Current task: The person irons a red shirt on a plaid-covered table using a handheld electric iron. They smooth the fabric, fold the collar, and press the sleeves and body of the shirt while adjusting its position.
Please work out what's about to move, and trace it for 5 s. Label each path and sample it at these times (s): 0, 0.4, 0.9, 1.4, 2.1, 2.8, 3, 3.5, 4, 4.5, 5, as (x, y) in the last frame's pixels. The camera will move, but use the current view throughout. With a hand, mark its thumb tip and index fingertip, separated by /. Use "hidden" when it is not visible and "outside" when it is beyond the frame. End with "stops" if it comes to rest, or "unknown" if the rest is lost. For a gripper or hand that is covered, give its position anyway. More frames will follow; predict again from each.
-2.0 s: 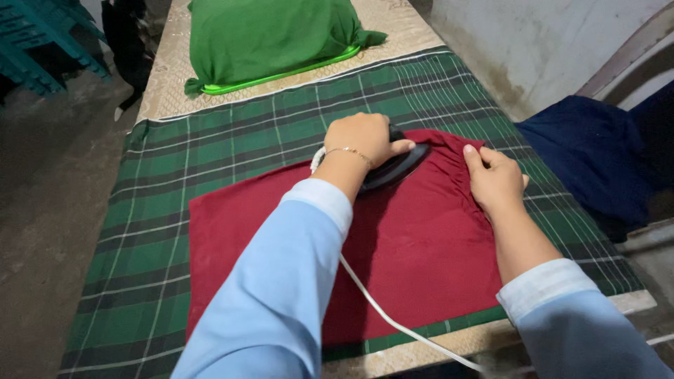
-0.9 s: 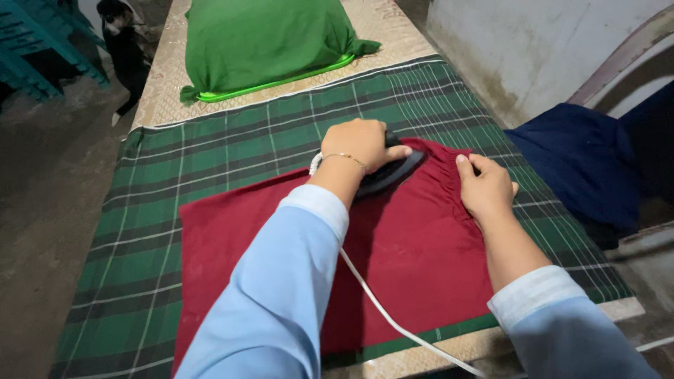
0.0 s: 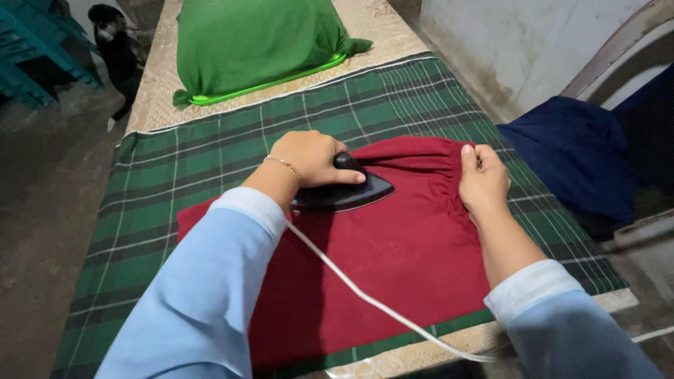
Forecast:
black electric iron with white cord: (339, 189) (375, 186) (401, 194) (395, 192) (395, 194) (263, 221) (242, 230) (254, 212) (287, 194) (345, 170) (347, 165)
left hand: (366, 180)/(343, 154) (403, 179)/(378, 159) (427, 183)/(398, 164) (424, 184)/(398, 163) (424, 188)/(396, 166) (284, 209)/(261, 193) (267, 210)/(237, 203) (272, 181)/(241, 184) (308, 171)/(275, 170) (367, 152)/(337, 143) (372, 148)/(341, 139)
right hand: (467, 148)/(465, 158) (448, 159)/(454, 164) (472, 177)/(480, 187) (472, 192)/(485, 195) (473, 191)/(483, 188) (469, 192)/(480, 191) (466, 192)/(472, 183) (463, 170)/(478, 159) (453, 157)/(478, 154) (454, 152)/(460, 155) (456, 152)/(465, 150)

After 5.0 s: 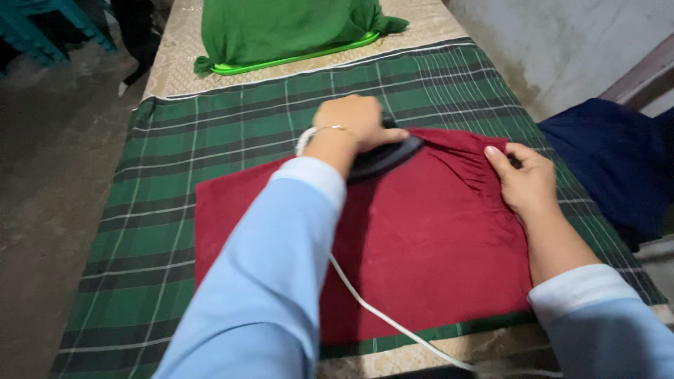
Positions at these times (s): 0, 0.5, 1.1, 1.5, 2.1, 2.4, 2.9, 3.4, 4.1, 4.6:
black electric iron with white cord: (377, 154) (332, 160) (371, 157) (404, 161) (422, 163) (387, 163) (397, 168) (397, 170) (322, 171) (210, 201)
left hand: (407, 138)/(373, 126) (363, 142)/(329, 131) (398, 145)/(369, 127) (432, 149)/(399, 131) (450, 153)/(418, 134) (414, 156)/(389, 134) (423, 162)/(397, 142) (421, 164)/(398, 139) (344, 144)/(311, 140) (228, 166)/(190, 177)
right hand: (489, 152)/(497, 151) (493, 149)/(502, 147) (500, 147)/(503, 147) (501, 144)/(505, 145) (503, 146)/(505, 146) (506, 146)/(505, 154) (495, 162)/(503, 164) (500, 163)/(506, 167) (497, 165)/(510, 174) (499, 159)/(508, 168)

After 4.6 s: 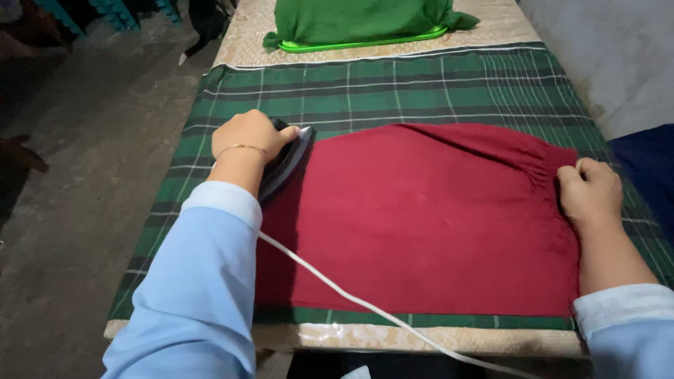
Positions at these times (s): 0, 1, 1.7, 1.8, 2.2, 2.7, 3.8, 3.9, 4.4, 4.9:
black electric iron with white cord: (278, 163) (174, 259) (160, 246) (162, 246) (161, 243) (167, 248) (264, 247) (274, 233) (308, 241) (346, 248)
red shorts: (421, 221) (400, 218) (370, 223) (368, 224) (368, 227) (376, 227) (407, 218) (406, 224) (402, 224) (413, 223)
left hand: (302, 132)/(263, 138) (193, 225)/(158, 231) (176, 215)/(144, 223) (174, 214)/(142, 224) (176, 214)/(143, 223) (180, 214)/(146, 223) (292, 225)/(263, 206) (307, 212)/(277, 199) (340, 230)/(316, 204) (378, 241)/(351, 215)
right hand: (565, 173)/(571, 183) (443, 220)/(444, 205) (216, 300)/(230, 285) (217, 304)/(227, 284) (224, 293)/(227, 283) (233, 264)/(242, 258) (535, 234)/(583, 225) (462, 300)/(497, 262) (470, 264)/(480, 255) (510, 214)/(516, 207)

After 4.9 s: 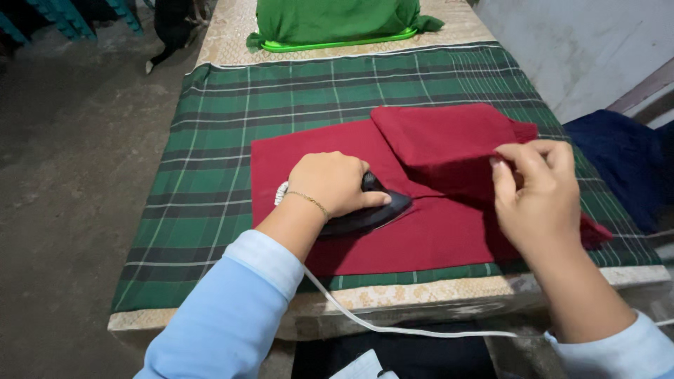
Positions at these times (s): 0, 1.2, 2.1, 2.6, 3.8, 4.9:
black electric iron with white cord: (358, 211) (350, 211) (371, 228) (364, 243) (426, 226) (474, 230)
red shorts: (413, 187) (410, 188) (405, 188) (407, 190) (406, 180) (396, 179)
left hand: (388, 199)/(359, 182) (375, 205)/(345, 184) (398, 227)/(365, 202) (386, 246)/(359, 219) (452, 215)/(420, 195) (500, 225)/(464, 201)
right hand: (499, 161)/(504, 155) (478, 241)/(479, 218) (508, 210)/(493, 223) (509, 224)/(496, 205) (566, 226)/(573, 227) (535, 202)/(541, 190)

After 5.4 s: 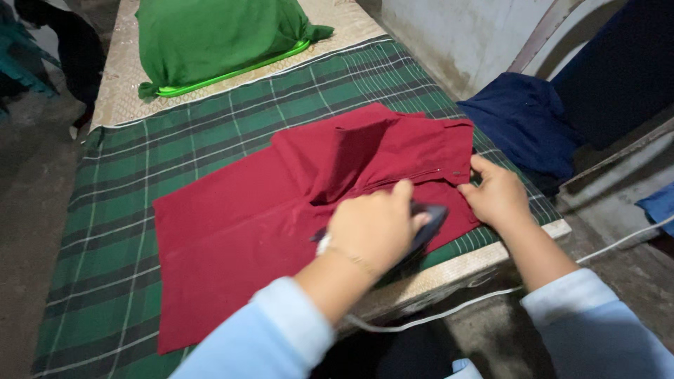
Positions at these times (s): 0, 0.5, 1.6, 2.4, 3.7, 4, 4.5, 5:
black electric iron with white cord: (405, 232) (430, 216) (390, 239) (402, 237) (380, 231) (387, 219) (384, 213) (370, 225)
left hand: (427, 219)/(399, 200) (457, 200)/(429, 183) (418, 233)/(396, 207) (432, 222)/(402, 205) (408, 220)/(378, 209) (420, 202)/(390, 194) (416, 189)/(388, 184) (399, 206)/(370, 202)
right hand: (459, 185)/(461, 162) (484, 210)/(488, 211) (496, 213)/(501, 212) (477, 208)/(489, 213) (440, 194)/(439, 181) (445, 182)/(458, 176) (450, 187)/(463, 176) (449, 180)/(449, 160)

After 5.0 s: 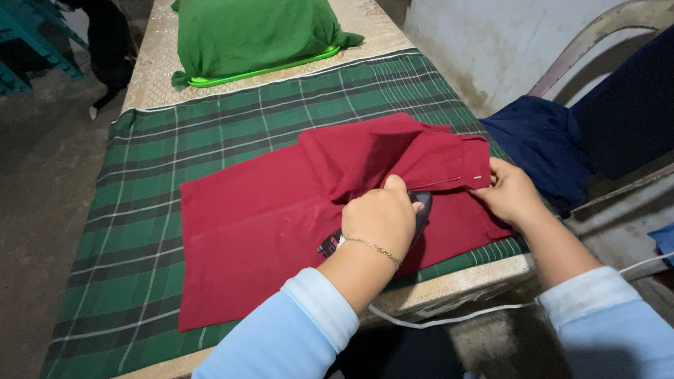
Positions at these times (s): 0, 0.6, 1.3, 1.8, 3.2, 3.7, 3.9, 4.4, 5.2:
black electric iron with white cord: (392, 223) (392, 230) (407, 224) (428, 229) (327, 284) (349, 236) (320, 258) (292, 270) (277, 234)
red shorts: (335, 202) (335, 203) (334, 202) (336, 200) (337, 206) (345, 189) (348, 205) (355, 205) (356, 207)
left hand: (421, 207)/(393, 202) (422, 218)/(392, 209) (433, 212)/(405, 196) (464, 220)/(438, 198) (346, 281)/(317, 260) (376, 220)/(352, 200) (343, 249)/(321, 228) (317, 262)/(290, 248) (303, 218)/(280, 202)
right hand: (465, 190)/(467, 170) (472, 186)/(476, 172) (478, 210)/(492, 215) (521, 202)/(513, 221) (495, 214)/(508, 225) (486, 197)/(497, 204) (484, 200)/(494, 199) (488, 199)/(500, 202) (491, 200)/(501, 202)

